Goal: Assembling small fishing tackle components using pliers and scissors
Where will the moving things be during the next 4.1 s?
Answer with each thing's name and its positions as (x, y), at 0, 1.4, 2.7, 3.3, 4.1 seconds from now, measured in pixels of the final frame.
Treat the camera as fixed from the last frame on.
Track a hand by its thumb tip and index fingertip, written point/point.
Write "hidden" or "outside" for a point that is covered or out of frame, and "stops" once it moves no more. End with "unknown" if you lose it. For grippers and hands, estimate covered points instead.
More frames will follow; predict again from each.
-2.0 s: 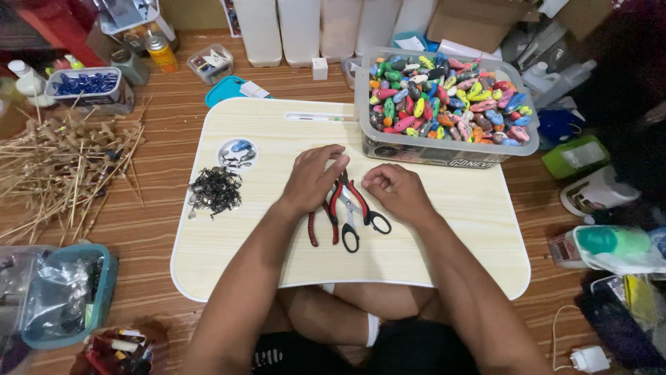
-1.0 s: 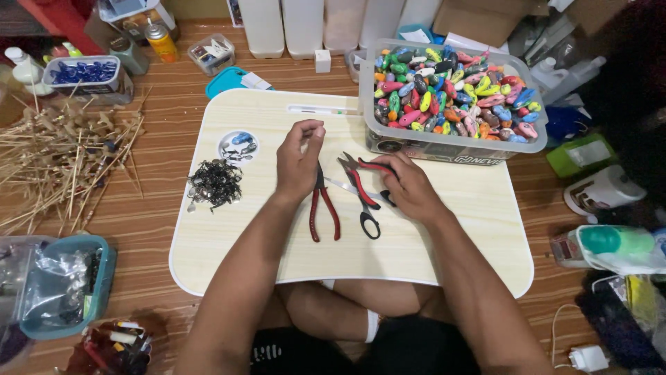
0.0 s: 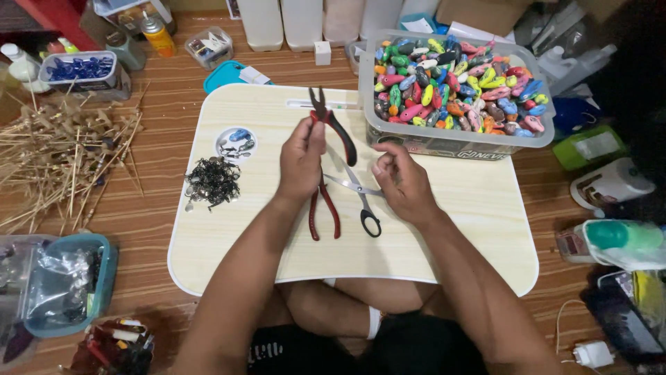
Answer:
red and black handled pliers: (327, 120) (302, 132) (309, 126) (306, 123) (293, 136)
black-handled scissors: (365, 200) (365, 200) (365, 186) (360, 189) (345, 220)
left hand: (319, 125)/(330, 126) (321, 133)/(311, 110) (332, 138)/(310, 116) (327, 141)/(306, 114) (327, 167)/(293, 117)
right hand: (376, 170)/(376, 150) (365, 185)/(368, 166) (361, 204)/(361, 172) (362, 196)/(361, 172) (301, 206)/(299, 179)

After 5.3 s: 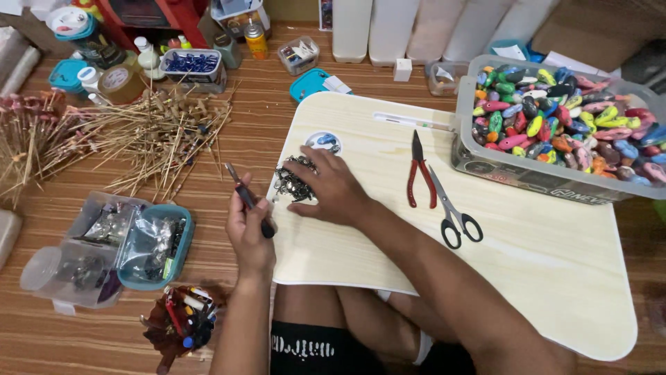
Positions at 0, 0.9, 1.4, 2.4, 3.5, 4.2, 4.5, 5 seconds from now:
red and black handled pliers: (248, 198) (355, 171) (377, 154) (430, 150) (422, 157) (425, 165) (431, 163) (441, 168)
pile of black hooks with spinner blades: (297, 180) (413, 205) (424, 208) (470, 194) stops
fishing hook with spinner blade: hidden hidden hidden hidden hidden (460, 209) (479, 180) (489, 174)
left hand: (265, 206)/(248, 179) (378, 192)/(359, 148) (395, 185)/(379, 138) (444, 170)/(436, 139) (422, 169)/(424, 158) (429, 173)/(428, 163) (440, 176)/(437, 174) (456, 176)/(452, 174)
right hand: (290, 208)/(284, 162) (405, 216)/(402, 203) (407, 214)/(409, 194) (461, 184)/(454, 174) (457, 230)/(456, 225) (465, 208)/(472, 212) (487, 177)/(485, 180) (499, 176)/(497, 183)

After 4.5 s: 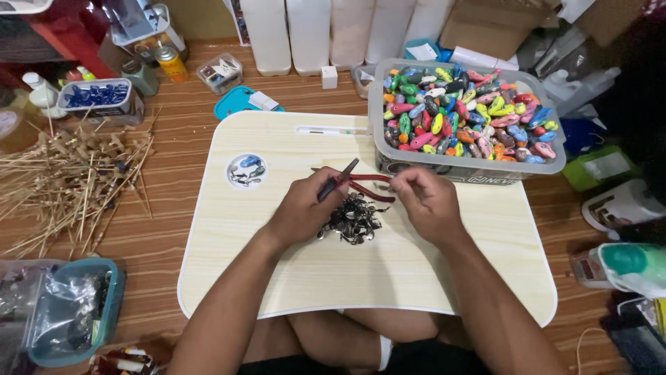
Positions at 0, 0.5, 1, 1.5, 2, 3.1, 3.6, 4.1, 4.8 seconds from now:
red and black handled pliers: (337, 180) (341, 187) (343, 192) (333, 181) (347, 196) (334, 189) (320, 186) (317, 187) (321, 158)
red needle-nose pliers: (360, 182) (360, 182) (360, 182) (360, 182) (360, 182) (360, 182) (353, 179) (374, 187) (384, 197)
fishing hook with spinner blade: (387, 189) (388, 185) (372, 189) (365, 193) (377, 189) (361, 181) (345, 183) (341, 188) (349, 159)
left hand: (347, 192)/(346, 189) (356, 193)/(355, 190) (366, 207)/(368, 188) (356, 195)/(356, 184) (360, 203)/(362, 197) (344, 196)/(337, 195) (328, 190)/(315, 196) (325, 192)/(312, 194) (335, 158)/(316, 168)
right hand: (393, 185)/(393, 187) (396, 185)/(398, 192) (378, 190)/(381, 197) (371, 196)/(375, 198) (388, 195)/(391, 199) (381, 189)/(377, 190) (380, 203)/(376, 180) (398, 209)/(390, 177) (378, 214)/(368, 184)

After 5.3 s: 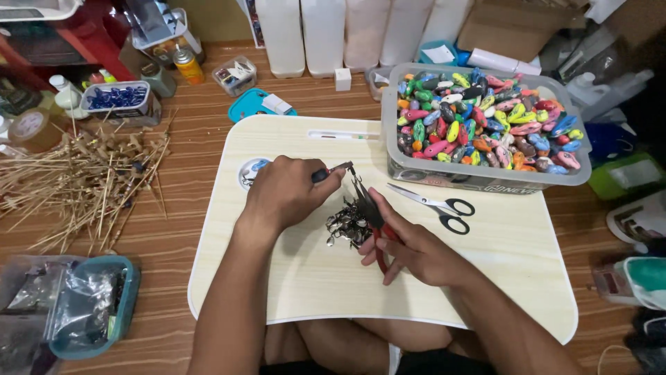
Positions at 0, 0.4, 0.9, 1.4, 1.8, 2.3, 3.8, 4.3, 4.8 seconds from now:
red and black handled pliers: (326, 173) (329, 175) (338, 177) (343, 177) (343, 178) (342, 175) (335, 179) (339, 179) (329, 169)
red needle-nose pliers: (376, 222) (376, 224) (380, 214) (387, 212) (391, 219) (384, 215) (390, 223) (395, 217) (427, 195)
fishing hook with spinner blade: (355, 176) (359, 178) (367, 176) (374, 173) (376, 176) (374, 173) (365, 183) (369, 182) (359, 170)
left hand: (339, 176)/(322, 184) (344, 175)/(327, 185) (351, 180)/(335, 186) (361, 176)/(341, 183) (364, 174)/(344, 182) (362, 172)/(341, 179) (354, 176)/(333, 184) (356, 176)/(333, 187) (346, 167)/(327, 177)
right hand: (382, 242)/(371, 189) (381, 242)/(371, 187) (384, 225)/(378, 178) (393, 224)/(387, 178) (396, 224)/(390, 176) (383, 229)/(385, 177) (393, 230)/(381, 184) (393, 235)/(375, 182) (415, 215)/(407, 181)

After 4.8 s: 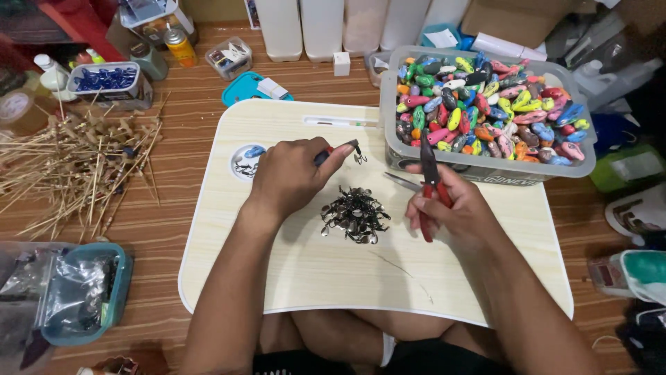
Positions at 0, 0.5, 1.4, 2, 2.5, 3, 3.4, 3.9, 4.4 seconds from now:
red and black handled pliers: (328, 153) (352, 173) (370, 167) (362, 164) (360, 163) (362, 167) (367, 170) stops
red needle-nose pliers: (430, 181) (421, 188) (424, 191) (420, 188) (428, 193) (419, 197) (419, 199) (424, 199) (429, 196)
fishing hook with spinner blade: (359, 155) (384, 180) (392, 186) (384, 187) (381, 187) (379, 192) (380, 195) (383, 200) (381, 190)
left hand: (346, 152)/(326, 162) (372, 172)/(348, 182) (389, 179)/(385, 179) (381, 175)/(377, 179) (380, 176)/(375, 178) (382, 179)/(377, 182) (386, 181)/(377, 183) (392, 184)/(379, 189) (380, 179)/(375, 181)
right hand: (416, 202)/(409, 167) (391, 198)/(396, 188) (395, 197)/(400, 190) (399, 196)/(397, 187) (445, 205)/(433, 184) (432, 206)/(425, 191) (430, 205)/(427, 197) (431, 190)/(447, 192) (426, 210)/(441, 201)

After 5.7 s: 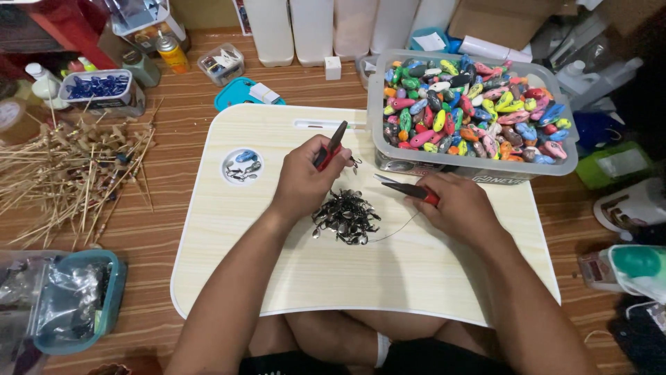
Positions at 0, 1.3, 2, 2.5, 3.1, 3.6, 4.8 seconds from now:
red and black handled pliers: (331, 147) (302, 146) (321, 212) (329, 170) (358, 175) (357, 178) (352, 184)
red needle-nose pliers: (418, 193) (398, 175) (401, 175) (422, 177) (417, 201) (429, 204) (422, 198)
fishing hook with spinner blade: (355, 164) (306, 164) (300, 163) stops
fishing hook with spinner blade: hidden hidden hidden (347, 181) (384, 179) (392, 178) (385, 181)
left hand: (349, 155)/(345, 160) (301, 158)/(300, 149) (317, 227)/(314, 219) (338, 187)/(336, 186) (376, 190)/(373, 189) (364, 181)/(369, 192) (364, 183)/(350, 196)
right hand: (414, 207)/(419, 192) (395, 195)/(389, 193) (393, 192)/(386, 188) (398, 183)/(392, 183) (381, 188)/(387, 184) (399, 184)/(403, 187) (393, 183)/(398, 188)

